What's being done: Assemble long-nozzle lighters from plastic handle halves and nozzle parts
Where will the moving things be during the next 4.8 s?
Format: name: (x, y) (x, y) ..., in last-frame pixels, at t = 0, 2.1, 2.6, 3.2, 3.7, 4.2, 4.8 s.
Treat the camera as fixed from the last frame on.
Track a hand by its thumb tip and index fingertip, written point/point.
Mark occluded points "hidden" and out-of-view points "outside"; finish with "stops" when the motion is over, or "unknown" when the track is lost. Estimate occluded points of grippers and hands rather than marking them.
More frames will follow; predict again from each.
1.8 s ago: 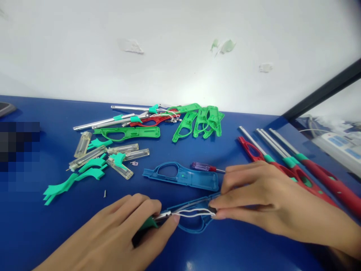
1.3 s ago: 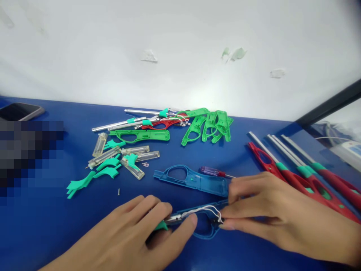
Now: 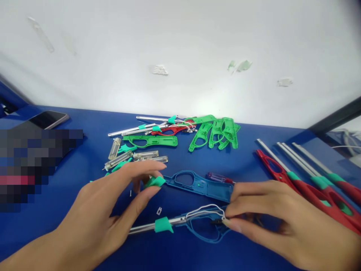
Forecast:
metal nozzle tube with teal collar and white wires: (164, 224) (122, 221) (159, 222) (122, 220) (126, 220) (122, 216) (124, 216)
blue handle half (base shell): (214, 224) (217, 230) (219, 237) (221, 239) (221, 244) (219, 238) (218, 241)
teal plastic trigger: (156, 181) hidden hidden (205, 227) (207, 233) (206, 241) (209, 236)
right hand: (228, 227)/(219, 223) (220, 224)/(218, 226) (223, 232)/(214, 222) (221, 225)/(219, 229) (219, 228)/(221, 234) (222, 261)/(227, 258) (217, 258)/(217, 249)

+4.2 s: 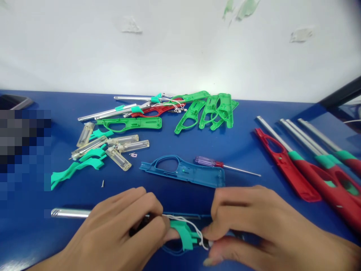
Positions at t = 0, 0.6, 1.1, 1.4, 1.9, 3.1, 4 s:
left hand: (166, 220)/(166, 229) (164, 216)/(176, 222) (144, 220)/(172, 221) (152, 219)/(180, 222) (149, 219)/(181, 223) (181, 235)/(182, 221) (176, 233)/(182, 229)
right hand: (201, 255)/(208, 251) (197, 251)/(199, 238) (202, 246)/(206, 246) (213, 261)/(201, 247) (213, 257)/(198, 245) (198, 247)/(202, 244) (197, 249)/(203, 242)

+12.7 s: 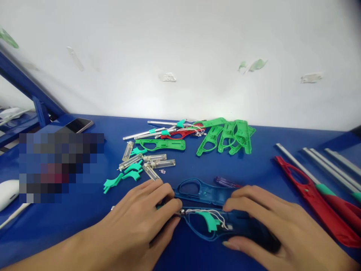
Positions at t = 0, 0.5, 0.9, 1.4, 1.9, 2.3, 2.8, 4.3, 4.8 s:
metal nozzle tube with teal collar and white wires: (182, 212) (164, 207) (173, 213) (163, 209) (164, 211) (165, 207) (188, 212) (163, 209) (165, 211)
blue handle half (cover shell): (206, 193) (206, 193) (206, 193) (206, 193) (206, 193) (206, 193) (206, 193) (211, 197) (219, 190)
small screwdriver with purple and red handle: (232, 184) (232, 184) (232, 184) (232, 184) (232, 184) (232, 184) (232, 184) hidden (240, 179)
left hand: (174, 213)/(178, 217) (174, 213)/(189, 209) (179, 211)/(192, 213) (177, 210)/(190, 219) (176, 212)/(190, 217) (175, 210)/(190, 221) (178, 210)/(190, 218) (175, 213)/(190, 215) (174, 212)/(189, 219)
right hand: (230, 238)/(224, 211) (233, 232)/(218, 212) (237, 236)/(216, 228) (239, 236)/(218, 221) (234, 233)/(218, 214) (233, 232)/(218, 213) (233, 233)/(217, 214) (236, 199)/(227, 190) (246, 191)/(245, 188)

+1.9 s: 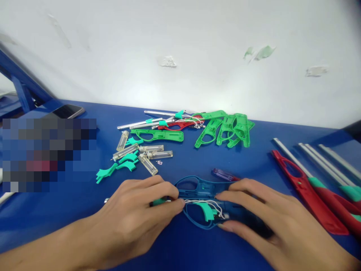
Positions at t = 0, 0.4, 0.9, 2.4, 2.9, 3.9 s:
metal nozzle tube with teal collar and white wires: (160, 202) (161, 197) (184, 202) (158, 200) (161, 201) (161, 203)
blue handle half (cover shell): (204, 187) (204, 187) (204, 187) (208, 188) (216, 181) (207, 185)
small screwdriver with purple and red handle: (230, 177) (230, 177) (230, 177) hidden (237, 171) (232, 173)
left hand: (173, 202)/(187, 207) (171, 201)/(186, 211) (174, 200)/(186, 208) (171, 203)/(186, 205) (170, 202)/(185, 209) (156, 154)/(157, 156)
right hand: (228, 222)/(213, 205) (227, 221)/(213, 203) (227, 222)/(212, 204) (232, 190)/(224, 182) (244, 182)/(242, 179) (243, 186)/(233, 185)

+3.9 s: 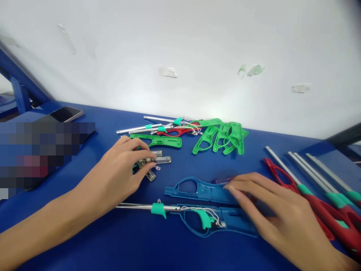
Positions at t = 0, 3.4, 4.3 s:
clear plastic fuel tank: (160, 160) hidden (216, 215)
left hand: (155, 160)/(155, 162) (146, 168)/(159, 171) (168, 172)/(168, 175)

